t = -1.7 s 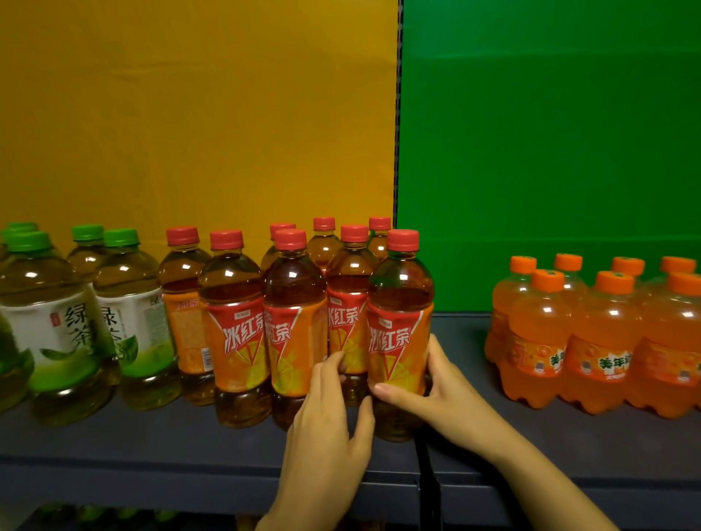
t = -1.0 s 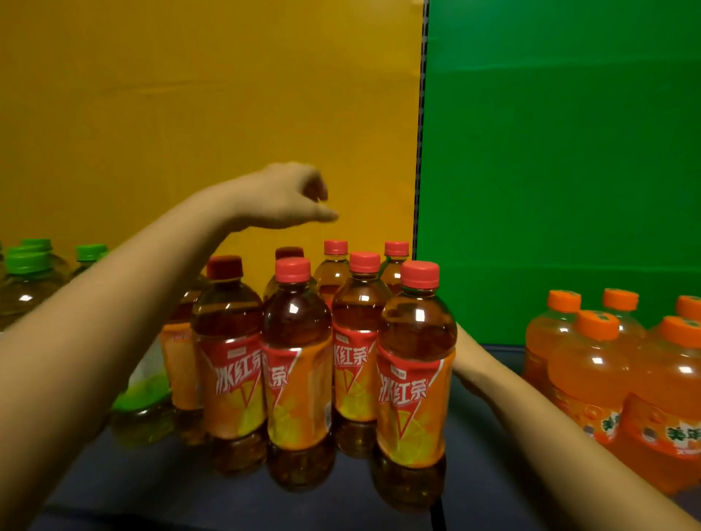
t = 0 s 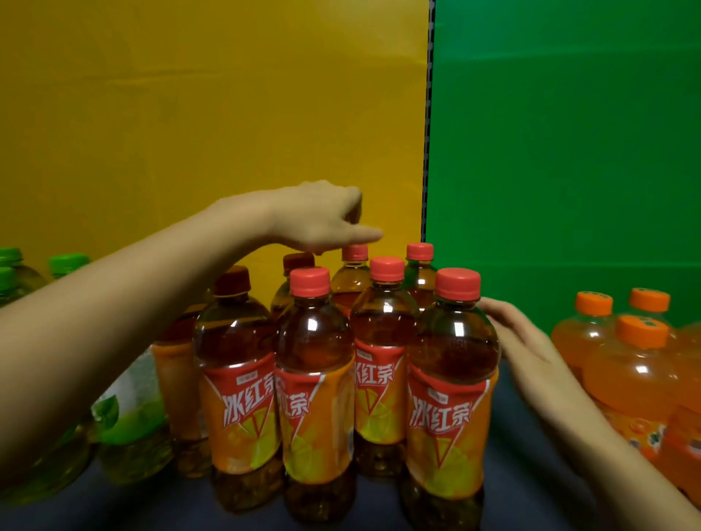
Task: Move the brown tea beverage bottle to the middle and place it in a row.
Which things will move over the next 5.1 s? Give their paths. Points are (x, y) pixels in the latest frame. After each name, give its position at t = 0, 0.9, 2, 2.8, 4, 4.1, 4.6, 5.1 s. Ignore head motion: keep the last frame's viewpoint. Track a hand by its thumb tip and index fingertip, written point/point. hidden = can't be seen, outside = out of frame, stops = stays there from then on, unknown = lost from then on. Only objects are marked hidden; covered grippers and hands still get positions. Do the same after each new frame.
red-capped brown tea bottle: (450, 403) (439, 374) (409, 375) stops
red-capped brown tea bottle: (382, 367) (369, 363) (358, 364) stops
red-capped brown tea bottle: (314, 394) (314, 394) (314, 394) (277, 378) (299, 327) (298, 327) (281, 277) (281, 277)
red-capped brown tea bottle: (239, 389) (239, 389) (239, 389) (239, 389) (239, 389) (239, 389) (217, 381) (288, 364)
red-capped brown tea bottle: (180, 383) (180, 383) (180, 383) (156, 362) (173, 351) (173, 351) (171, 355) (200, 362)
red-capped brown tea bottle: (286, 293) (286, 293) (286, 293) (286, 293) (267, 302) (269, 302) (253, 313) (234, 326)
left hand: (385, 237)/(358, 226) (385, 329)/(370, 275) (288, 251)/(292, 252) (260, 277)/(263, 270) (254, 271)/(258, 263) (255, 270)/(258, 260) (150, 322)/(200, 296) (202, 328)/(213, 297)
right hand: (465, 323)/(452, 299) (429, 408)/(431, 326) (256, 360)/(322, 268) (222, 353)/(280, 264) (279, 312)/(301, 244) (280, 299)/(299, 236) (136, 366)/(150, 285) (207, 332)/(272, 275)

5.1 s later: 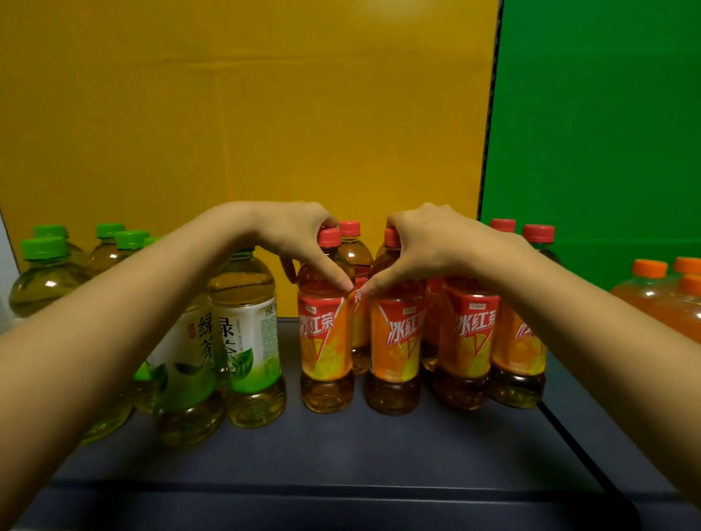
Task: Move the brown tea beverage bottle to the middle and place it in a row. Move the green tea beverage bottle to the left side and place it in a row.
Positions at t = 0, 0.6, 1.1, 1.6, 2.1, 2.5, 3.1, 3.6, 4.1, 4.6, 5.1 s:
red-capped brown tea bottle: (395, 323) (409, 319) stops
red-capped brown tea bottle: (326, 321) (354, 319) stops
green tea bottle: (246, 332) (246, 332) (246, 332) (246, 326) (268, 307) (281, 302) (282, 298) (248, 255) stops
green tea bottle: hidden (197, 278) (197, 278) (197, 278) (205, 308) (221, 304) (228, 298) (131, 305) stops
green tea bottle: (181, 350) (181, 350) (181, 350) (181, 350) (181, 350) (181, 350) (181, 350) (181, 350) (175, 327) (274, 319) (269, 321)
green tea bottle: (53, 301) (53, 301) (53, 301) (53, 301) (53, 301) (53, 301) (53, 301) (53, 301) outside (18, 338) (114, 341)
left hand: (351, 286)/(346, 262) (364, 292)/(353, 240) (245, 320)/(251, 302) (222, 364)/(198, 303) (226, 342)/(189, 297) (246, 337)/(202, 307) (260, 331)/(216, 310) (114, 386)/(97, 376) (110, 384)/(43, 339) (115, 380)/(63, 332) (169, 394)/(161, 335)
right hand: (356, 290)/(389, 244) (390, 295)/(400, 232) (311, 296)/(300, 248) (225, 360)/(261, 292) (251, 338)/(287, 293) (254, 347)/(301, 298) (256, 342)/(286, 298) (162, 353)/(151, 311) (108, 375)/(180, 303) (231, 363)/(264, 297) (233, 364)/(273, 304)

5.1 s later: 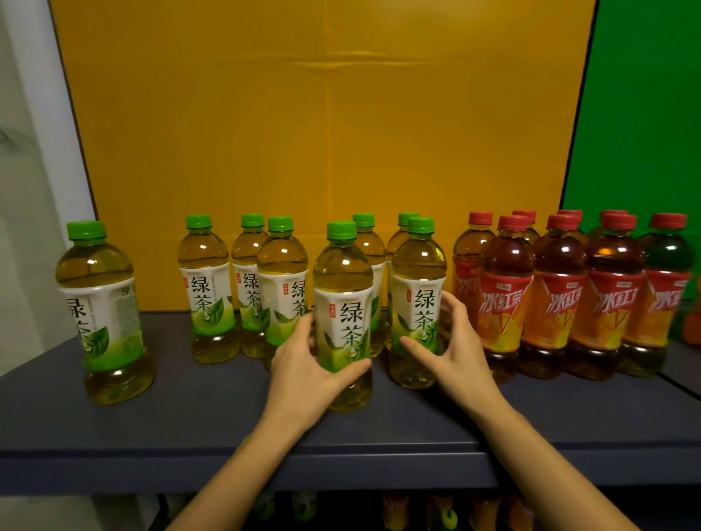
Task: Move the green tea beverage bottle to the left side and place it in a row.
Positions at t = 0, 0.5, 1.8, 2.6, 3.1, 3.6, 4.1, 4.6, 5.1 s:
green tea bottle: (343, 314) (363, 303) stops
green tea bottle: (283, 293) (283, 293) (270, 293) (262, 286) (246, 283) (216, 287) (118, 280) stops
green tea bottle: (250, 285) (250, 285) (254, 285) (264, 287) (266, 288) (263, 288) (253, 289) stops
left hand: (376, 364)/(335, 315) (381, 349)/(349, 300) (269, 311)/(254, 292) (276, 313)/(257, 298) (280, 316)/(260, 301) (276, 319)/(250, 294) (215, 354)/(213, 317) (144, 353)/(72, 313) (125, 340)/(120, 325)
right hand: (400, 340)/(429, 286) (398, 338)/(429, 282) (264, 345)/(302, 298) (286, 326)/(332, 298) (288, 325)/(338, 299) (286, 324)/(335, 301) (282, 340)/(330, 294) (180, 325)/(228, 276) (159, 333)/(215, 294)

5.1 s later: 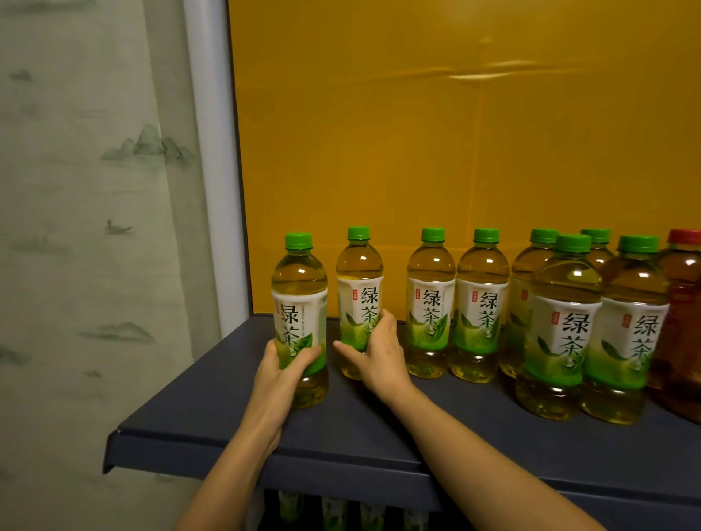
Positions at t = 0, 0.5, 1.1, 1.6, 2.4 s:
green tea bottle: (359, 302) (465, 329) (496, 329) (496, 324) (494, 323)
green tea bottle: (299, 319) (308, 319) (355, 327) (425, 323) (432, 319)
left hand: (318, 345)/(306, 330) (322, 355)/(316, 330) (376, 386)/(357, 341) (446, 372)/(413, 319) (464, 378)/(414, 319)
right hand: (333, 339)/(375, 303) (431, 378)/(475, 327) (463, 370)/(522, 314) (475, 370)/(523, 320) (478, 368)/(518, 328)

